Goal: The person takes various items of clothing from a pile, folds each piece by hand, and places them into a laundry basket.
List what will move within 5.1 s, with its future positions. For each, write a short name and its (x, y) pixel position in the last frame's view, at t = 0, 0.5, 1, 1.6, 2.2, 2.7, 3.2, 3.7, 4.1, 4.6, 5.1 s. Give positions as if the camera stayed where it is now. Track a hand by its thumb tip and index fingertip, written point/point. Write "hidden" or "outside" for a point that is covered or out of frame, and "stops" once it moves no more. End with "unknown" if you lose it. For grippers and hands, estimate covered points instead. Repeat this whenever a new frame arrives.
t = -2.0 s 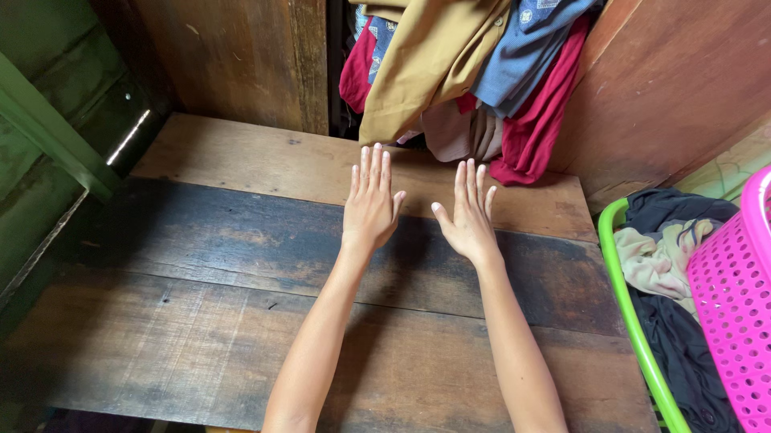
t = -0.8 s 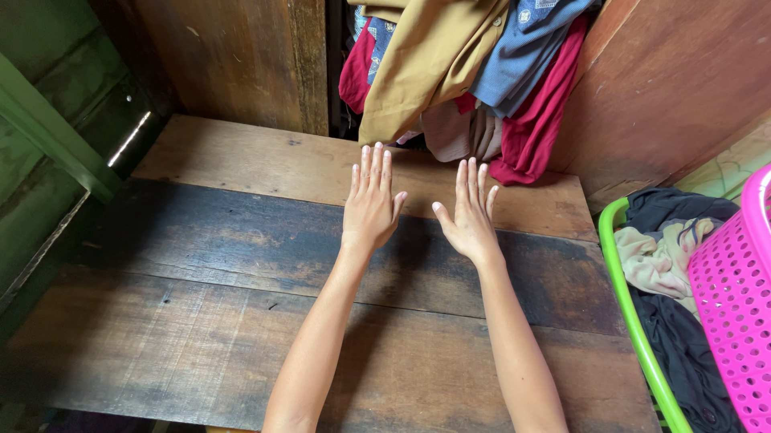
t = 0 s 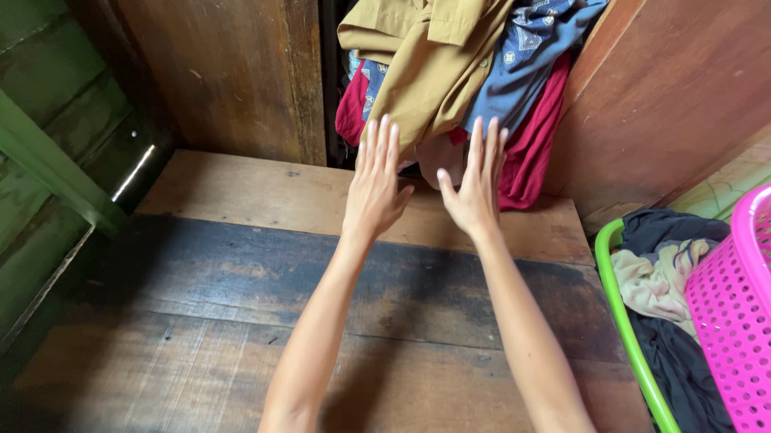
mustard garment with teal trim: (428, 66) (420, 38) (438, 62) (459, 63) (454, 95) (425, 173) (418, 260) (422, 260) (436, 272) (679, 225) outside
left hand: (411, 189)/(390, 124) (436, 65)/(454, 4) (464, 80)/(461, 9) (439, 98)/(449, 84) (407, 117)/(446, 58) (419, 230)/(439, 217) (418, 308)/(421, 209) (407, 280)/(410, 212) (410, 278)/(423, 241) (577, 227)/(635, 184) outside
right hand: (441, 172)/(483, 120) (452, 77)/(489, 3) (485, 63)/(480, 36) (504, 81)/(483, 12) (448, 171)/(464, 142) (457, 203)/(439, 181) (444, 295)/(436, 253) (438, 290)/(437, 210) (440, 282)/(452, 243) (631, 238)/(677, 198) outside

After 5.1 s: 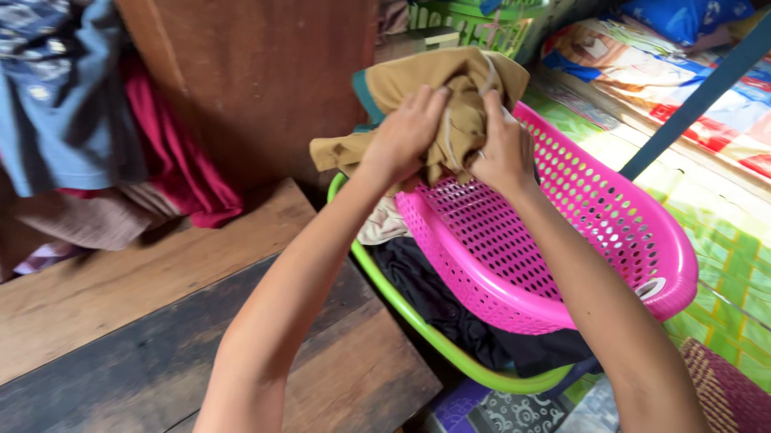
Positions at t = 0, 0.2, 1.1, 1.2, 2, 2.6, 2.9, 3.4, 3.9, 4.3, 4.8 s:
mustard garment with teal trim: (452, 111) (483, 117) (468, 212) stops
navy patterned garment: (36, 48) (36, 48) (36, 48) (36, 48) (36, 48) (36, 48) (36, 48) (36, 48) outside outside outside
plain blue garment: (60, 120) (60, 120) (60, 120) (60, 120) (60, 120) (60, 120) (98, 120) (98, 128) (85, 122) stops
left hand: (415, 146)/(446, 88) (469, 138)/(490, 101) (436, 227)/(444, 157) (431, 214)/(435, 147) (146, 235)/(92, 184) (39, 201)/outside (53, 202)/outside (34, 201)/(32, 162) (45, 201)/(46, 175) (28, 265)/outside (90, 393)/(19, 303)
right hand: (458, 141)/(483, 93) (488, 153)/(528, 100) (454, 226)/(477, 164) (454, 207)/(481, 148) (227, 226)/(215, 149) (68, 195)/outside (109, 197)/(84, 185) (135, 245)/(124, 239) (98, 206)/(44, 155) (63, 162)/(11, 85) (82, 387)/(18, 302)

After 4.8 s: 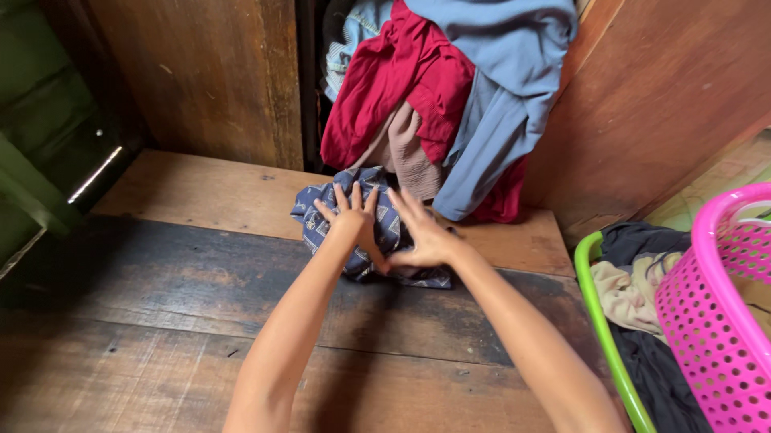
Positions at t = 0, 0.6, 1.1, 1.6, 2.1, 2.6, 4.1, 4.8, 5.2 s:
navy patterned garment: (367, 229) (370, 228) (453, 218) (734, 206) outside (741, 332) (749, 293) stops
plain blue garment: (506, 84) (506, 84) (506, 84) (506, 84) (506, 84) (506, 84) (506, 84) (479, 123) (457, 241)
left hand: (383, 275)/(372, 186) (361, 264)/(371, 201) (449, 245)/(467, 195) (714, 249)/outside outside (685, 359)/(713, 294) (439, 198)/(438, 130) (471, 140)/(481, 121) (445, 249)/(455, 204)
right hand: (388, 269)/(391, 189) (376, 258)/(381, 201) (469, 228)/(476, 196) outside outside (711, 381)/(742, 322) (469, 152)/(533, 105) (521, 202)/(515, 186) (498, 211)/(501, 183)

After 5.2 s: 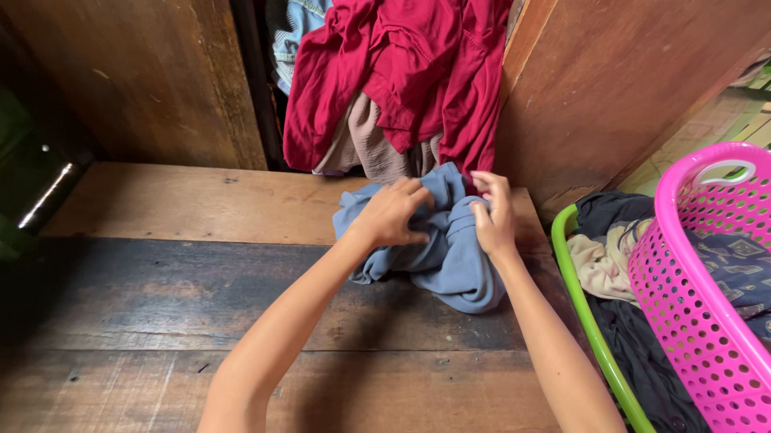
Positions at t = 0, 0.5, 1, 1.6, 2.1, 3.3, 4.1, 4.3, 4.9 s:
plain blue garment: (434, 238) (427, 247) (506, 209) outside (725, 313) (741, 284) stops
red garment: (404, 66) (404, 66) (404, 66) (404, 66) (404, 66) (404, 66) (404, 66) (404, 66) (414, 51)
left hand: (423, 246)/(430, 199) (404, 282)/(416, 198) (497, 227)/(493, 162) outside (719, 319)/(735, 272) (429, 201)/(404, 144) (412, 171)/(420, 128) (412, 148)/(416, 112) (409, 113)/(421, 80)
right hand: (474, 202)/(475, 173) (429, 272)/(434, 197) (517, 217)/(521, 168) outside (727, 341)/outside (472, 205)/(501, 148) (432, 169)/(451, 131) (433, 165)/(445, 124) (445, 139)/(453, 104)

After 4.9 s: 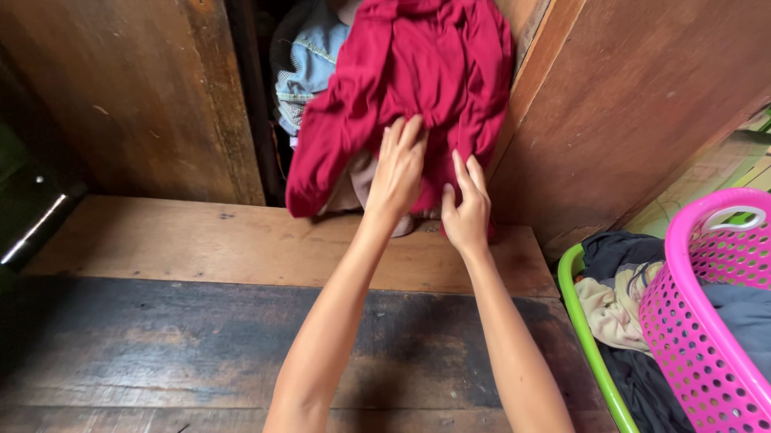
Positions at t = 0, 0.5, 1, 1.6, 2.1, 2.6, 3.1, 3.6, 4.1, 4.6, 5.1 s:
red garment: (416, 96) (422, 270) (411, 279) (444, 305) (716, 231) outside outside outside stops
mauve textured garment: (359, 186) (359, 186) (359, 186) (359, 186) (359, 186) (359, 186) (359, 186) (359, 186) (359, 186) (359, 186) (415, 105)
left hand: (411, 161)/(424, 129) (413, 271)/(426, 245) (387, 312)/(389, 234) (428, 302)/(430, 279) (736, 276)/outside outside outside/(770, 430) (716, 343)/(719, 262) (437, 251)/(428, 188) (381, 207)/(364, 159) (391, 201)/(387, 171)
right hand: (448, 187)/(457, 153) (484, 247)/(477, 232) (404, 345)/(419, 248) (470, 314)/(471, 300) outside outside outside outside (485, 247)/(516, 180) (406, 217)/(429, 167) (416, 227)/(413, 213)

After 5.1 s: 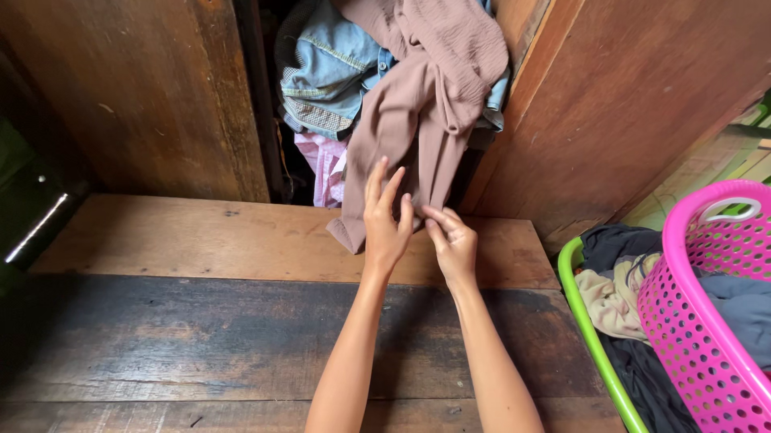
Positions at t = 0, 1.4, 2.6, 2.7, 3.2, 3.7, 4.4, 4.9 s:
mauve textured garment: (422, 102) (383, 235) (386, 272) (384, 278) (463, 294) outside (753, 291) outside
left hand: (405, 198)/(402, 168) (403, 251)/(423, 191) (391, 311)/(396, 235) (386, 309)/(397, 237) (440, 307)/(467, 245) (739, 276)/outside (691, 350)/(721, 281) (712, 313)/(739, 245)
right hand: (428, 223)/(425, 209) (437, 252)/(444, 205) (404, 292)/(411, 255) (404, 287)/(414, 259) (479, 291)/(489, 274) outside (707, 339)/(728, 278) (729, 314)/(770, 244)

